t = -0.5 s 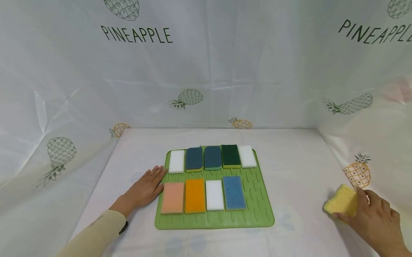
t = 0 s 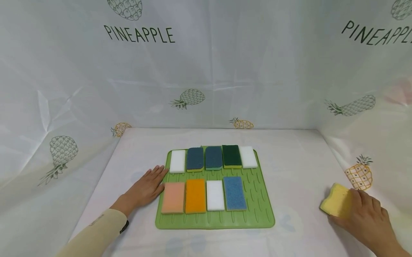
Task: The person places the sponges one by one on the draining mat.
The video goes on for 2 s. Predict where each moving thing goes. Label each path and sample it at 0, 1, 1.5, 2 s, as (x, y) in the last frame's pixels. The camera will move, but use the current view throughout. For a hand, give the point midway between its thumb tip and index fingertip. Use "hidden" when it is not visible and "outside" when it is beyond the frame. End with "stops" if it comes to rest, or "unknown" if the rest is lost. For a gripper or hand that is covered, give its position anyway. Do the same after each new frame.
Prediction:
yellow sponge: (339, 201) (274, 178) (263, 185) hidden
right hand: (347, 209) (280, 181) (267, 188) unknown

